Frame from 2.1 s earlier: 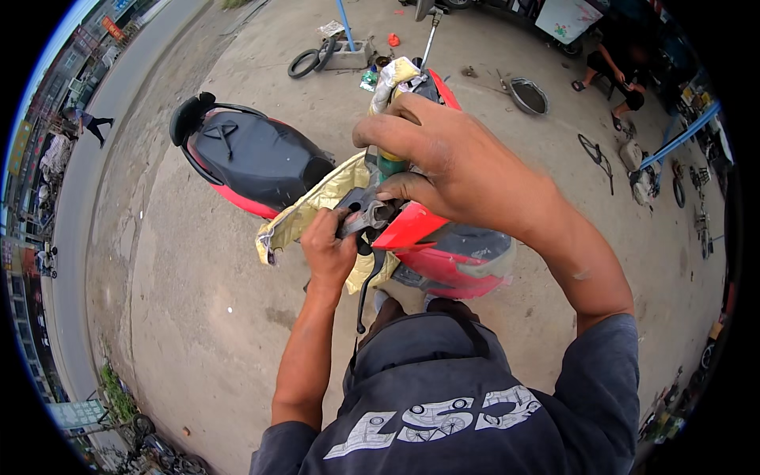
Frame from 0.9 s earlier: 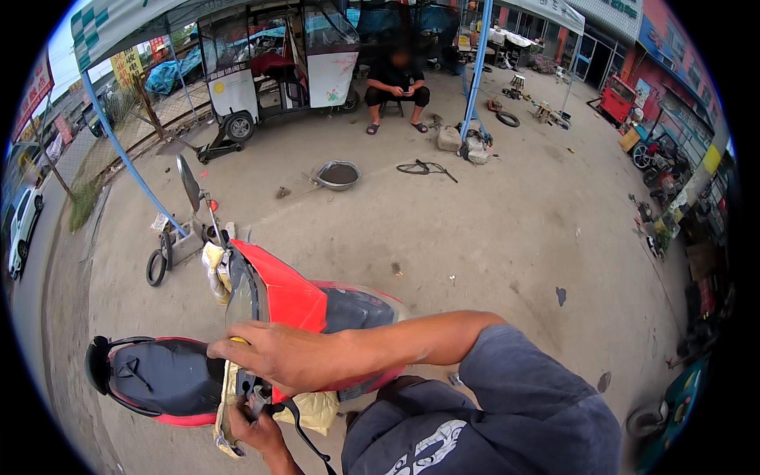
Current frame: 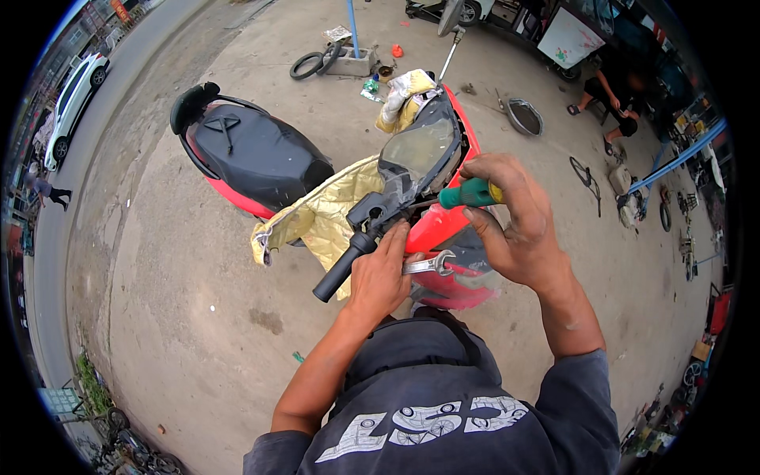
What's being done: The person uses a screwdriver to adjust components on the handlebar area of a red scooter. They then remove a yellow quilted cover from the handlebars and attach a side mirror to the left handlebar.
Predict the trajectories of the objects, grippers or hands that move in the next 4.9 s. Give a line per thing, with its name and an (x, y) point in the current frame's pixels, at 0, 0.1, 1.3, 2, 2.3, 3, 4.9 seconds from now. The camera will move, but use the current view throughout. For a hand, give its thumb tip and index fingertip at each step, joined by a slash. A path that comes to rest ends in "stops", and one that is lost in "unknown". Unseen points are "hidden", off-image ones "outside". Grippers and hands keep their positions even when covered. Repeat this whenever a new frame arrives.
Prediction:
right hand: (474, 209)/(470, 165) (473, 210)/(470, 166) (470, 207)/(483, 158) (468, 208)/(489, 159) (466, 213)/(485, 156) (466, 207)/(483, 149) (460, 208)/(454, 168)

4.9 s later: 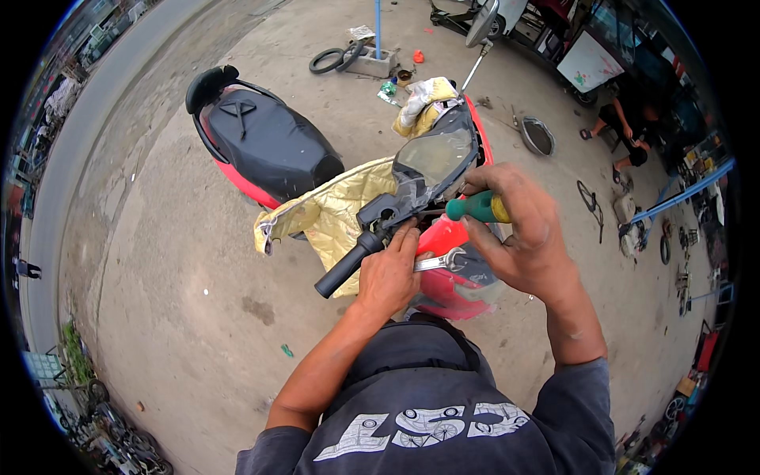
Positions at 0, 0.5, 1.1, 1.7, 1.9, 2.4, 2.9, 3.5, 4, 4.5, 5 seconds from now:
green and yellow screwdriver: (467, 208) (458, 209) (465, 203) (463, 209) (464, 212) (473, 211) (481, 207) (483, 204) stops
right hand: (474, 219)/(475, 178) (470, 227)/(456, 189) (473, 215)/(479, 177) (479, 224)/(466, 182) (478, 229)/(474, 183) (486, 227)/(493, 196) (481, 221)/(511, 177) (486, 215)/(508, 179) (485, 216)/(513, 174) (479, 210)/(509, 163) (488, 206)/(517, 172)

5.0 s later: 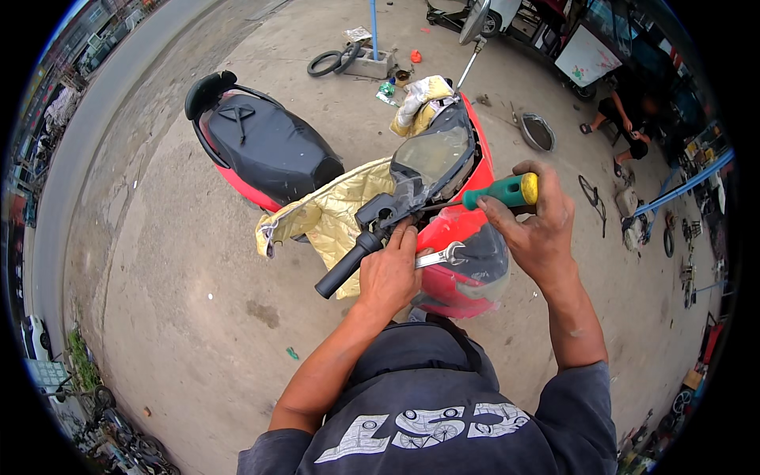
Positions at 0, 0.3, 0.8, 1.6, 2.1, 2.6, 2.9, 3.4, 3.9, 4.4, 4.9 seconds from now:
green and yellow screwdriver: (482, 197) (480, 199) (478, 199) (475, 199) (472, 205) (464, 204) (463, 205) (456, 208) (453, 208) (457, 202) (459, 208)
silver open-end wrench: (430, 259) (431, 258) (431, 259) (431, 260) (431, 260) (431, 261) (431, 260) (421, 270) stops
left hand: (425, 252)/(410, 229) (425, 253)/(410, 229) (427, 252)/(410, 230) (423, 255)/(410, 230) (425, 254)/(411, 230) (420, 259)/(412, 229) (420, 258)/(410, 229) (416, 262)/(404, 237) (406, 271)/(408, 244) (406, 275)/(408, 246) (406, 267)/(405, 245)
right hand: (486, 202)/(514, 167) (485, 210)/(505, 162) (480, 211)/(506, 156) (477, 209)/(504, 151) (480, 216)/(493, 164) (466, 217)/(479, 168) (470, 214)/(479, 167) (464, 218)/(469, 172) (457, 219)/(461, 171) (457, 212)/(474, 167) (468, 215)/(483, 154)

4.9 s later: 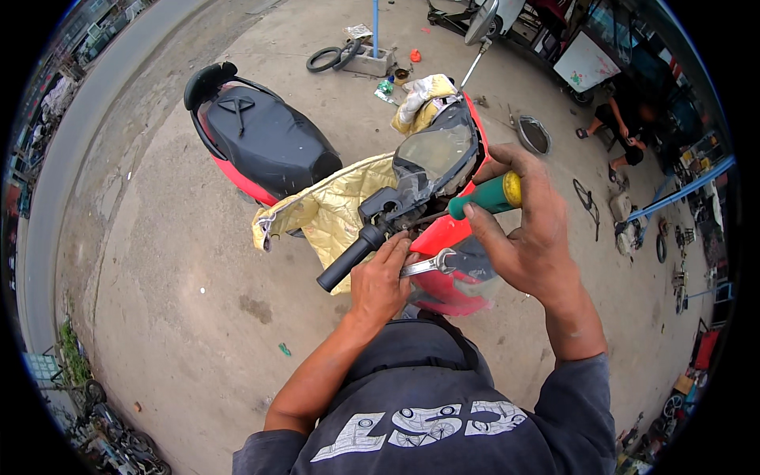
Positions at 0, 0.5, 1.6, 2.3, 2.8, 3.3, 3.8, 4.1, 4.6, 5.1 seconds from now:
green and yellow screwdriver: (469, 202) (457, 197) (427, 157) (429, 156) (432, 156) (428, 151) (426, 157) (427, 151) (429, 153) (433, 152)
silver open-end wrench: (419, 267) (422, 267) (419, 267) (417, 268) (409, 270) (363, 243) (358, 207) (361, 213) (370, 213) (371, 213)
left hand: (408, 262)/(408, 240) (409, 262)/(410, 239) (403, 269)/(407, 239) (401, 270)/(405, 236) (394, 268)/(398, 238) (359, 240)/(358, 233) (364, 209)/(357, 225) (380, 218)/(364, 234) (392, 225)/(368, 234) (391, 223)/(368, 231)
right hand: (477, 209)/(495, 150) (462, 203)/(469, 142) (411, 164)/(415, 92) (421, 164)/(421, 91) (417, 165)/(419, 92) (420, 164)/(415, 93) (416, 171)/(416, 93) (414, 168)/(417, 93) (423, 163)/(420, 98) (423, 161)/(423, 93)

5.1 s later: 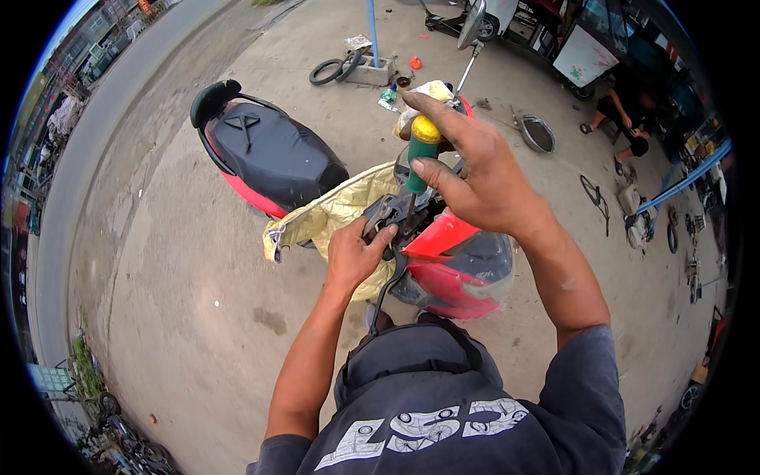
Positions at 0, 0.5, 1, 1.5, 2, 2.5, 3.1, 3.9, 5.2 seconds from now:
green and yellow screwdriver: (420, 158) (421, 162) (452, 157) (478, 189) (480, 194) (473, 191) (437, 146) (468, 193) (443, 150)
right hand: (412, 167)/(406, 102) (412, 181)/(412, 109) (437, 169)/(456, 107) (475, 196)/(501, 153) (478, 199)/(510, 160) (459, 191)/(487, 158) (418, 148)/(426, 115) (498, 153)/(500, 162) (409, 142)/(420, 146)

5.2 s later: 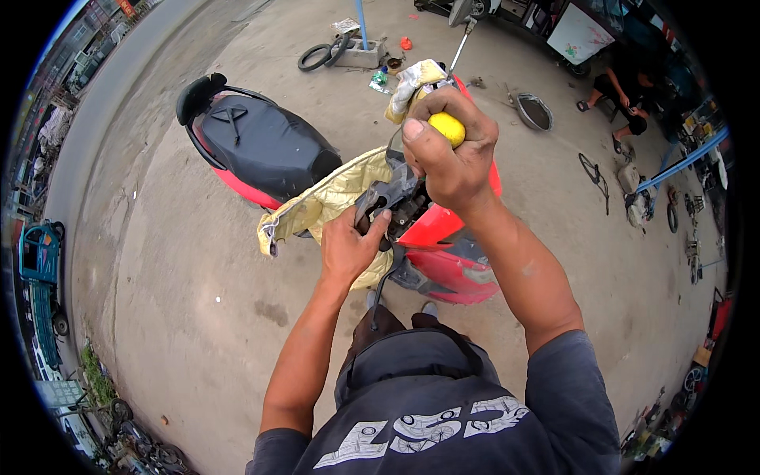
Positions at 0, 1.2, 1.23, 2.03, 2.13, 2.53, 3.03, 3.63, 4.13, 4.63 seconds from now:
green and yellow screwdriver: (442, 134) (415, 112) (415, 113) (412, 112) (409, 118) (407, 129) (416, 133) (432, 133) (436, 146) (438, 141)
silver open-end wrench: (367, 209) (366, 164) (367, 164) (368, 159) (365, 160) (362, 161) (369, 149) stops
left hand: (386, 215)/(365, 231) (395, 198)/(380, 174) stops
right hand: (404, 126)/(416, 130) (377, 111)/(395, 108) (377, 112)/(394, 109) (372, 122)/(384, 95) (383, 128)/(389, 91) (394, 147)/(387, 94) (409, 144)/(399, 93) (429, 140)/(419, 90) (438, 157)/(419, 104) (444, 153)/(428, 102)

